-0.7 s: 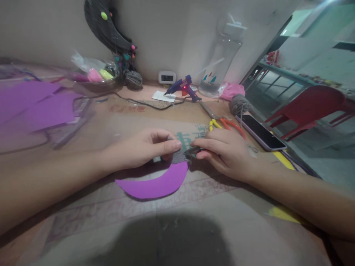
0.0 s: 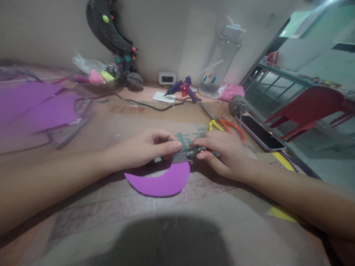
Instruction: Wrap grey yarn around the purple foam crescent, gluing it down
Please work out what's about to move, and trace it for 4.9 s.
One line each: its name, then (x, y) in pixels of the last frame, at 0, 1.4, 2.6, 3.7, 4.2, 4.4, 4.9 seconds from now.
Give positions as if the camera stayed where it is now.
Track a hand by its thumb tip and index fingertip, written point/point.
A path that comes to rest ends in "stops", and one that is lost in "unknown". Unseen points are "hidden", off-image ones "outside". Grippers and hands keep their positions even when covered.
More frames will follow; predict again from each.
purple foam crescent with grey yarn: (170, 180) (169, 181) (175, 169) (178, 176) (175, 176) (175, 178) (178, 167)
pink thread snips: (195, 152) (193, 152) (205, 159) (206, 167) (202, 170) (202, 170) (208, 166)
left hand: (183, 145)/(170, 158) (182, 144)/(170, 157) (180, 138)/(172, 149) (185, 155)/(181, 156) (184, 154)/(179, 158) (183, 149)/(176, 158) (178, 135)/(172, 151)
right hand: (197, 155)/(192, 147) (196, 155)/(191, 148) (195, 172)/(198, 156) (189, 163)/(191, 164) (187, 167)/(190, 168) (187, 167)/(189, 167) (192, 159)/(193, 162)

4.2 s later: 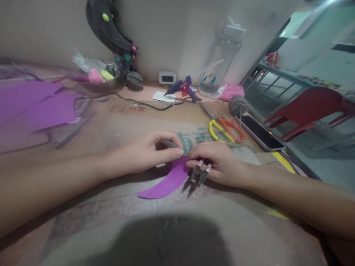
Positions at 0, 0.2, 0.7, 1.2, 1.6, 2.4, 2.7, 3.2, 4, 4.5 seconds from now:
purple foam crescent with grey yarn: (175, 176) (175, 177) (178, 167) (179, 167) (178, 167) (173, 172) (172, 173) (172, 175) (174, 174) (174, 173)
pink thread snips: (202, 170) (202, 170) (208, 165) (205, 164) (206, 165) (195, 142) (193, 144) (192, 148) stops
left hand: (184, 154)/(179, 157) (183, 149)/(176, 158) (178, 134)/(172, 150) (181, 136)/(173, 156) (181, 137)/(174, 155) (182, 152)/(175, 157) (182, 154)/(174, 158) (181, 155)/(174, 160) (179, 152)/(177, 158) (177, 151)/(174, 158)
right hand: (187, 167)/(190, 168) (187, 166)/(189, 167) (192, 159)/(193, 162) (190, 159)/(194, 162) (191, 160)/(193, 162) (201, 146)/(191, 136) (197, 150)/(189, 140) (196, 150)/(191, 141) stops

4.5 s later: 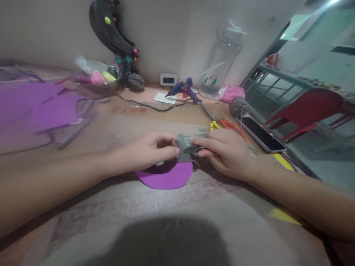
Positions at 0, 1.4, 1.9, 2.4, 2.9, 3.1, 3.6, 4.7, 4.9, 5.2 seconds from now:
purple foam crescent with grey yarn: (176, 174) (180, 174) (181, 177) (179, 176) (181, 177) (181, 178) (182, 178) (190, 175) stops
pink thread snips: (194, 149) (203, 161) (206, 164) (204, 164) (205, 166) (204, 167) (205, 165) (208, 159) (210, 156) (210, 155)
left hand: (179, 153)/(176, 160) (183, 144)/(179, 153) (183, 147)/(175, 159) (188, 153)/(184, 152) (187, 152)/(181, 155) (187, 148)/(182, 154) (186, 151)/(180, 156) (184, 148)/(180, 155) stops
right hand: (198, 154)/(193, 144) (192, 162)/(191, 164) (192, 162)/(193, 164) (191, 162)/(191, 163) (190, 164)/(190, 164) (190, 164)/(190, 164) (189, 163)/(191, 164) (192, 158)/(194, 162) (193, 156)/(195, 161) (194, 154)/(196, 159)

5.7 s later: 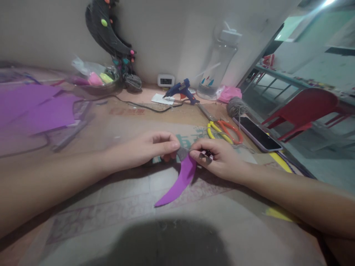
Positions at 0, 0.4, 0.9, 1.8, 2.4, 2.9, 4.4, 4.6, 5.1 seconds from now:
purple foam crescent with grey yarn: (186, 172) (182, 170) (189, 142) (186, 115) (187, 119) (192, 126) (188, 128) (185, 128) (184, 126)
pink thread snips: (206, 156) (205, 160) (204, 166) (211, 144) (186, 162) stops
blue hot glue gun: (181, 89) (181, 89) (181, 89) (181, 89) (181, 89) (181, 89) (233, 87) (230, 120) (212, 143)
left hand: (180, 147)/(176, 155) (181, 150)/(179, 150) (179, 151)/(179, 145) (171, 127)/(169, 118) (171, 121)/(168, 127) (175, 127)/(169, 137) (171, 123)/(161, 136) stops
right hand: (191, 156)/(192, 160) (189, 160)/(189, 159) (198, 154)/(196, 154) (194, 147)/(197, 139) (188, 158)/(190, 149) (195, 132)/(200, 143) (216, 101)/(210, 100) (214, 131)/(211, 130) (197, 153)/(201, 148)

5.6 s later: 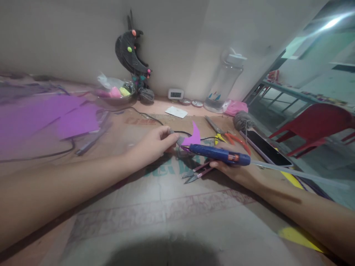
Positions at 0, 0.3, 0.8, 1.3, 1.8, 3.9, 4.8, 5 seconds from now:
purple foam crescent with grey yarn: (192, 139) (193, 139) (193, 139) (194, 139) (194, 140) (191, 145) (198, 144) (198, 143)
blue hot glue gun: (219, 154) (219, 154) (218, 155) (218, 155) (219, 154) (220, 147) (235, 111) (221, 96)
right hand: (206, 160)/(211, 161) (206, 162)/(209, 160) (205, 163)/(210, 160) (205, 162)/(212, 160) (207, 161)/(212, 160) (210, 153)/(212, 155) (228, 119)/(224, 119) (219, 106)/(215, 103)

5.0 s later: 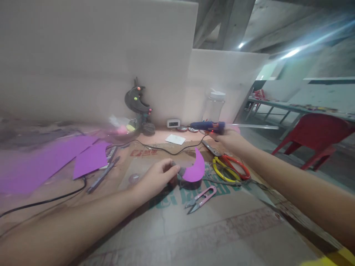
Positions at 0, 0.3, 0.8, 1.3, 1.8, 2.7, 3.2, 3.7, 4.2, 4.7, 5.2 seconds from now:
purple foam crescent with grey yarn: (195, 171) (196, 172) (195, 171) (194, 160) (193, 164) (196, 179) (201, 187) (203, 184) (199, 171) (201, 182) (201, 182)
blue hot glue gun: (209, 126) (189, 127) (183, 131) stops
left hand: (181, 167)/(175, 176) (180, 166)/(174, 176) (180, 166)/(173, 176) (179, 163)/(174, 169) (180, 166)/(173, 171) (184, 175)/(181, 180) (186, 183)/(184, 185) (184, 179)/(181, 183) (182, 167)/(176, 178) (182, 170)/(177, 180) (183, 171)/(176, 181)
right hand: (209, 134)/(206, 131) (187, 131)/(188, 130) (191, 135)/(191, 131) (192, 168)/(189, 169) (187, 185)/(187, 192) (197, 161)/(197, 161) (199, 155)/(200, 158) (194, 165)/(190, 162) (193, 175)/(185, 157) (187, 173)/(188, 173) (188, 171)/(188, 172)

